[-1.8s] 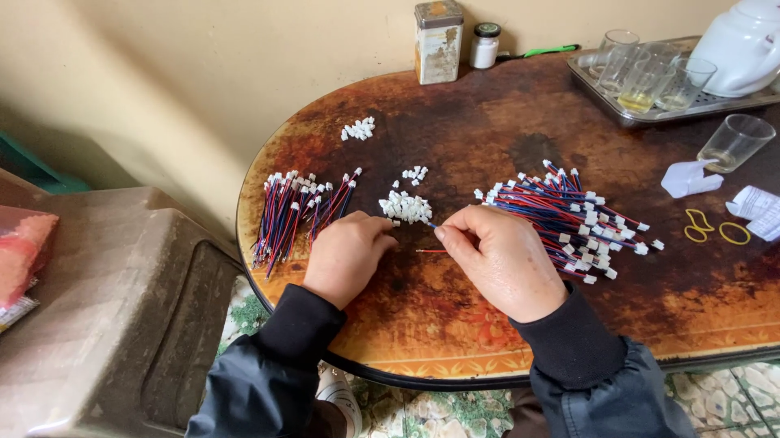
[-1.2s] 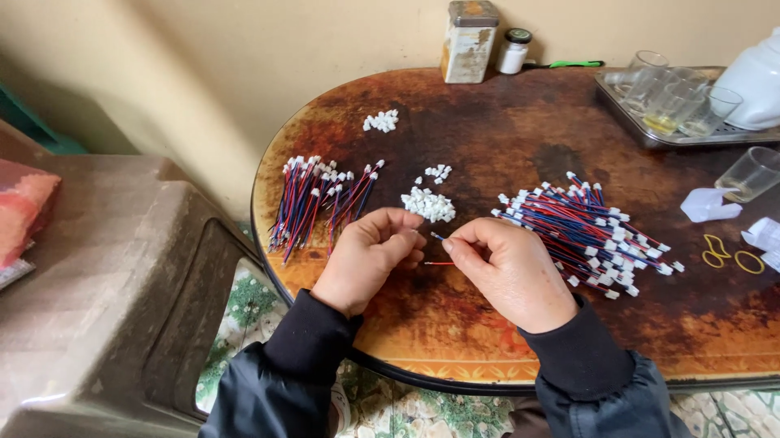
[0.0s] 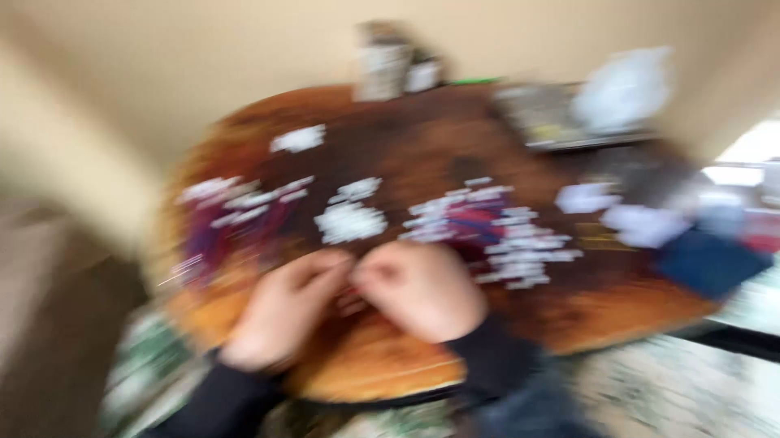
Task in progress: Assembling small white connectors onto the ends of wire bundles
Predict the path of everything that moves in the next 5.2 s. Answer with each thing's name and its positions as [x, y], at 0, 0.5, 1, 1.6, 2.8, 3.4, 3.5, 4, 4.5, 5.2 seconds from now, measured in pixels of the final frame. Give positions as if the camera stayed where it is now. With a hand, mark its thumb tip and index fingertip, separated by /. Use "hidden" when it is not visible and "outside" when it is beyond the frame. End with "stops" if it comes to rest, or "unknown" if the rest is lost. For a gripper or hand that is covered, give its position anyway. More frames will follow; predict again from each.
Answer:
red and blue wire pair: hidden [353, 272] [360, 272] [368, 272] [369, 272] [367, 274] [365, 272] [357, 263] stops
right hand: [360, 271]/[360, 273] [369, 264]/[364, 268] [375, 262]/[373, 266] [373, 266]/[375, 275] [373, 269]/[373, 275] [371, 269]/[371, 272] [370, 265]/[368, 268] [358, 273]/[356, 276] [372, 262]/[376, 275] [373, 260]/[377, 274]

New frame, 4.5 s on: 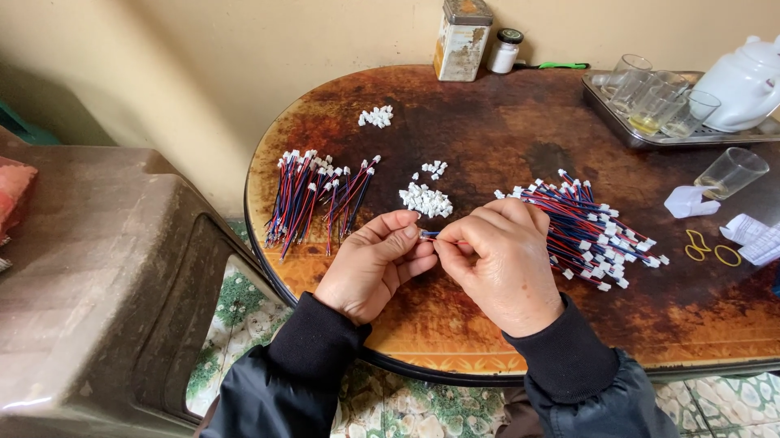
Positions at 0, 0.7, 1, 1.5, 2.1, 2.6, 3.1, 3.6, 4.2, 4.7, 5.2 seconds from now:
red and blue wire pair: [433, 236] [432, 235] [433, 236] [448, 231] hidden hidden hidden hidden hidden hidden hidden
red and blue wire pair: hidden hidden hidden hidden hidden [447, 220] [452, 219] [448, 221] [453, 221] [461, 214] [437, 241]
left hand: [412, 227]/[416, 221] [411, 228]/[414, 219] [413, 230]/[414, 220] [411, 214]/[405, 206] [364, 191]/[352, 192] [441, 227]/[434, 212] [414, 232]/[419, 238] [390, 226]/[394, 211] [427, 222]/[431, 200] [414, 229]/[421, 233] [429, 241]/[434, 243]
right hand: [445, 237]/[448, 251] [446, 235]/[450, 249] [444, 236]/[449, 250] [455, 230]/[457, 230] [495, 211]/[504, 195] [462, 207]/[451, 205] [489, 199]/[480, 201] [492, 197]/[485, 198] [472, 207]/[464, 206] [508, 194]/[499, 197] [447, 238]/[440, 240]

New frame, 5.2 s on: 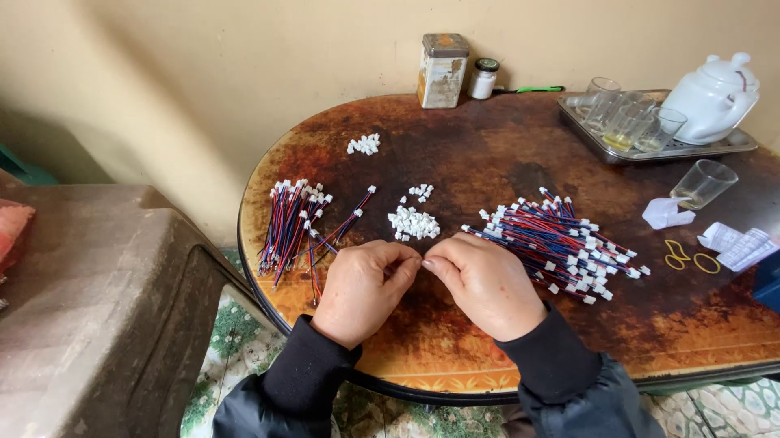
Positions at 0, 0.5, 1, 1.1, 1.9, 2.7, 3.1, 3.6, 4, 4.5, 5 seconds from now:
red and blue wire pair: [423, 259] [422, 251] [423, 243] [421, 244] [422, 254] [469, 258] [452, 257] [419, 275] stops
left hand: [416, 259]/[421, 261] [412, 249]/[412, 251] [409, 240]/[414, 249] [409, 240]/[414, 249] [413, 248]/[418, 254] [410, 198]/[398, 200] [408, 183]/[409, 182] [391, 249]/[402, 250] [391, 252]/[403, 252] [398, 254]/[406, 255] [400, 254]/[406, 254]
right hand: [432, 256]/[426, 258] [436, 250]/[430, 256] [438, 241]/[430, 250] [434, 245]/[429, 249] [431, 255]/[421, 252] [474, 251]/[481, 270] [458, 251]/[462, 266] [423, 263]/[420, 270] [420, 269]/[420, 274] [423, 265]/[427, 275] [425, 265]/[429, 275]

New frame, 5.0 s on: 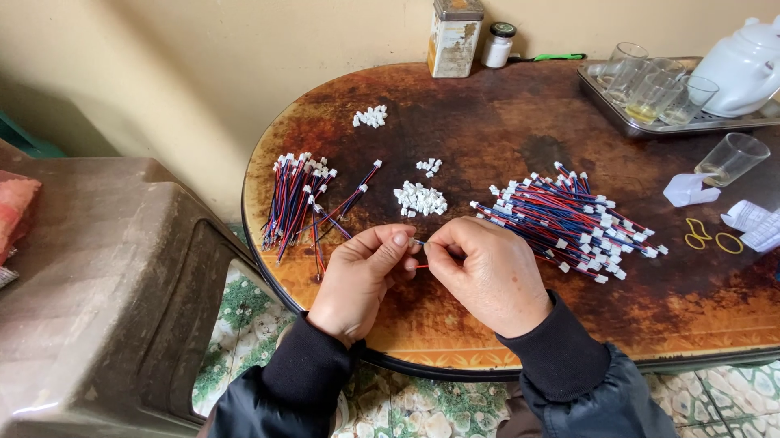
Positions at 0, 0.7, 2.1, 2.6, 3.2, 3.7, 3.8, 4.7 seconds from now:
left hand: [406, 232]/[413, 231] [412, 238]/[416, 236] [417, 243]/[419, 247] [412, 238]/[417, 247] [403, 234]/[412, 235] [407, 236]/[415, 239] [407, 236]/[416, 238] [411, 241]/[417, 238]

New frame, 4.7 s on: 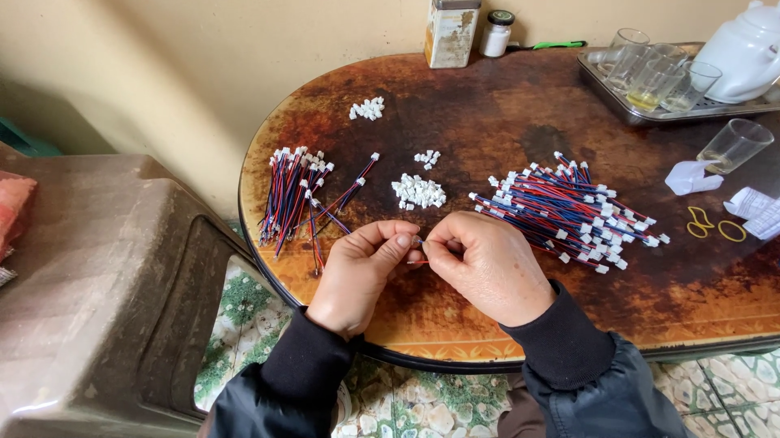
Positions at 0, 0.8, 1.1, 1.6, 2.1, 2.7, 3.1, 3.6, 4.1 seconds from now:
red and blue wire pair: [422, 249] hidden hidden hidden [428, 244] stops
left hand: [410, 234]/[416, 232] [400, 240]/[403, 232] [453, 230]/[461, 219] [450, 222]/[458, 218] [417, 232]/[423, 232] [412, 224]/[419, 226] [426, 235]/[430, 238] [424, 233]/[429, 237] [419, 230]/[427, 236]
right hand: [432, 242]/[434, 250] [429, 241]/[425, 240] [434, 252]/[421, 239] [479, 220]/[474, 228] [439, 241]/[436, 250] [438, 234]/[433, 244] [445, 237]/[441, 242] [437, 238]/[435, 246] [437, 237]/[434, 245]

